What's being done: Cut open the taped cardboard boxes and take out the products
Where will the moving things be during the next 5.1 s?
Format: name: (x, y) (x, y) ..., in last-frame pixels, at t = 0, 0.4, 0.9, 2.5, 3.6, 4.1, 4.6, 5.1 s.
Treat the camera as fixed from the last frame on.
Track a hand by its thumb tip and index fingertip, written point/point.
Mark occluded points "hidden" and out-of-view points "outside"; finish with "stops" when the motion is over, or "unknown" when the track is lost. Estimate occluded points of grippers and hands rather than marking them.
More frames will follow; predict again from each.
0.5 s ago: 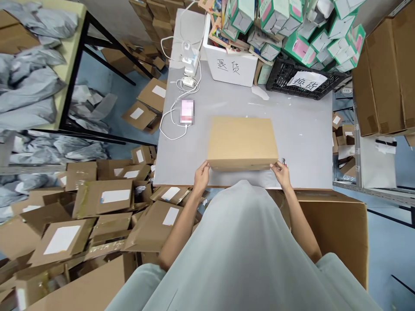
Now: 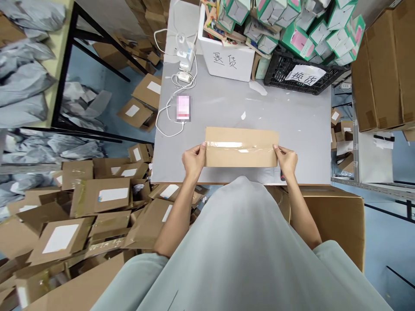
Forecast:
taped brown cardboard box: (241, 148) (241, 145) (256, 159) (246, 138) (249, 136) (246, 138) (245, 146) (248, 147)
red and black utility knife: (282, 175) (282, 175) (282, 175) (282, 175) (286, 165) (292, 100) (302, 146) (290, 149)
left hand: (204, 143)/(206, 153) (198, 147)/(204, 146) (219, 145)/(227, 151) (231, 122)/(221, 108) (238, 155)/(230, 147) (240, 166)/(234, 164) unknown
right hand: (274, 145)/(274, 147) (273, 155)/(273, 148) (295, 152)/(291, 150) unknown

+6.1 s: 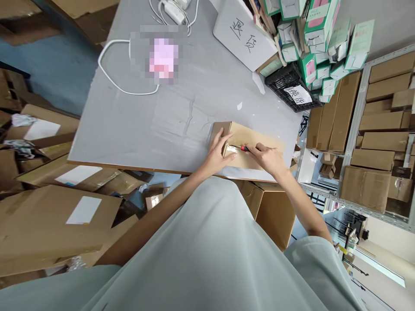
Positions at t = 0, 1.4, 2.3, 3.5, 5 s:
taped brown cardboard box: (246, 147) (252, 143) hidden (266, 156) (270, 155)
red and black utility knife: (246, 149) (257, 144) (305, 158) (297, 164) (259, 163)
right hand: (248, 152)/(246, 146) (263, 142)/(254, 141) (304, 159)/(303, 159) (291, 161)/(288, 162) (259, 174)/(259, 157)

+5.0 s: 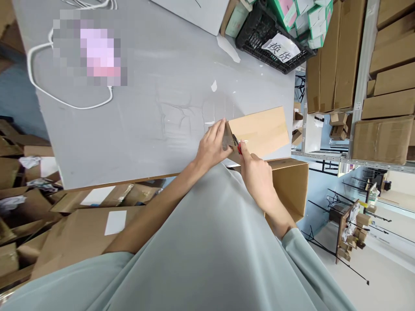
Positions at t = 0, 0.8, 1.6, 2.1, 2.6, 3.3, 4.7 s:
red and black utility knife: (240, 148) (259, 155) (248, 155) (246, 150) (243, 149) (236, 151) (278, 163)
left hand: (228, 146)/(225, 118) (230, 146)/(230, 124) (232, 162)/(224, 135) (225, 156)/(223, 135) (226, 158)/(224, 137) (235, 126)/(237, 114) (242, 128)/(232, 116)
right hand: (244, 160)/(241, 140) (258, 160)/(257, 144) (249, 161)/(248, 145) (247, 158)/(244, 142) (247, 156)/(243, 140) (242, 160)/(239, 144) (276, 166)/(279, 154)

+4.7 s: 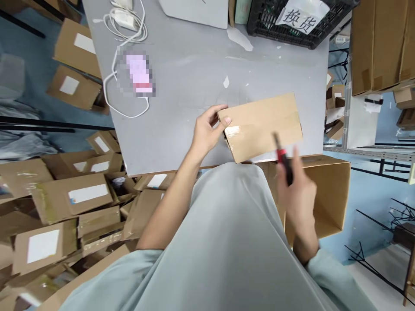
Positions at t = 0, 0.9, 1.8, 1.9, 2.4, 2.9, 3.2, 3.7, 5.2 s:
taped brown cardboard box: (261, 127) (253, 125) (261, 118) (260, 119) (260, 120) (263, 122) (261, 122) (257, 122) (242, 132)
red and black utility knife: (283, 161) (297, 136) (293, 127) (293, 125) (296, 129) (298, 141) (294, 138) (295, 144) (291, 131)
left hand: (233, 118)/(229, 106) (234, 120)/(221, 98) (292, 111)/(290, 107) (292, 111)/(290, 106) (294, 112)/(291, 108) (293, 112)/(291, 109) (291, 112)/(291, 109) (289, 110)/(289, 106) (202, 134)/(204, 130)
right hand: (280, 165)/(288, 149) (293, 137)/(289, 147) (298, 140)/(292, 123) (299, 138)/(291, 121) (299, 147)/(294, 128) (304, 159)/(297, 139) (299, 158)/(292, 138) (302, 163)/(296, 146) (285, 130)/(287, 134)

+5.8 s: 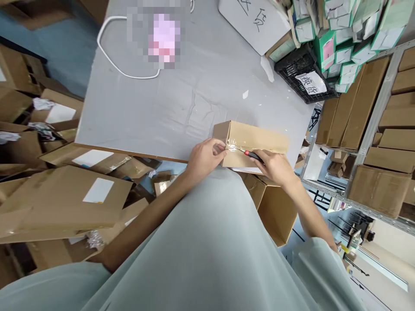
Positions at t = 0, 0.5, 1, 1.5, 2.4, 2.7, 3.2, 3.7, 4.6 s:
taped brown cardboard box: (251, 146) (247, 147) (252, 149) (259, 151) (247, 146) (233, 146) (265, 141) (271, 147) (267, 150)
red and black utility knife: (252, 155) (246, 153) (244, 154) (266, 154) (304, 157) (271, 157) (300, 157) stops
left hand: (226, 151)/(224, 148) (225, 150)/(225, 151) (227, 152)/(225, 154) (232, 152)/(228, 152) (224, 142)/(216, 141) (196, 133)/(190, 132) (218, 136)/(216, 136) (240, 145)/(247, 118) (241, 143)/(256, 120)
right hand: (254, 158)/(253, 155) (254, 156)/(253, 153) (261, 157)/(252, 156) (283, 158)/(273, 157) (302, 159)/(302, 160) (271, 151)/(265, 158) (298, 157)/(289, 158) (297, 156)/(289, 159) (296, 158)/(295, 156)

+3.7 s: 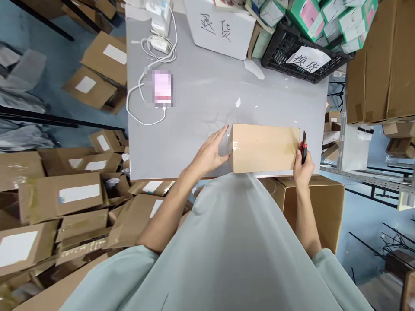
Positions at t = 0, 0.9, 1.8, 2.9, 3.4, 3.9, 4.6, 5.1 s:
taped brown cardboard box: (264, 148) (260, 151) (258, 151) (259, 161) (264, 154) (253, 150) (257, 152) (251, 154)
red and black utility knife: (303, 149) (303, 151) (238, 168) (240, 194) (306, 163) (295, 160) (292, 159) (290, 157)
left hand: (229, 154)/(228, 125) (230, 151)/(236, 125) (230, 159)/(233, 130) (232, 145)/(233, 143) (237, 142)/(232, 130) (263, 128)/(263, 118) (288, 135)/(286, 132) (286, 137)/(287, 134)
right hand: (299, 150)/(295, 154) (300, 152)/(302, 149) (238, 177)/(242, 162) (249, 222)/(241, 196) (303, 158)/(300, 167) (291, 163)/(290, 169) (296, 166)/(292, 155) (295, 172)/(291, 156)

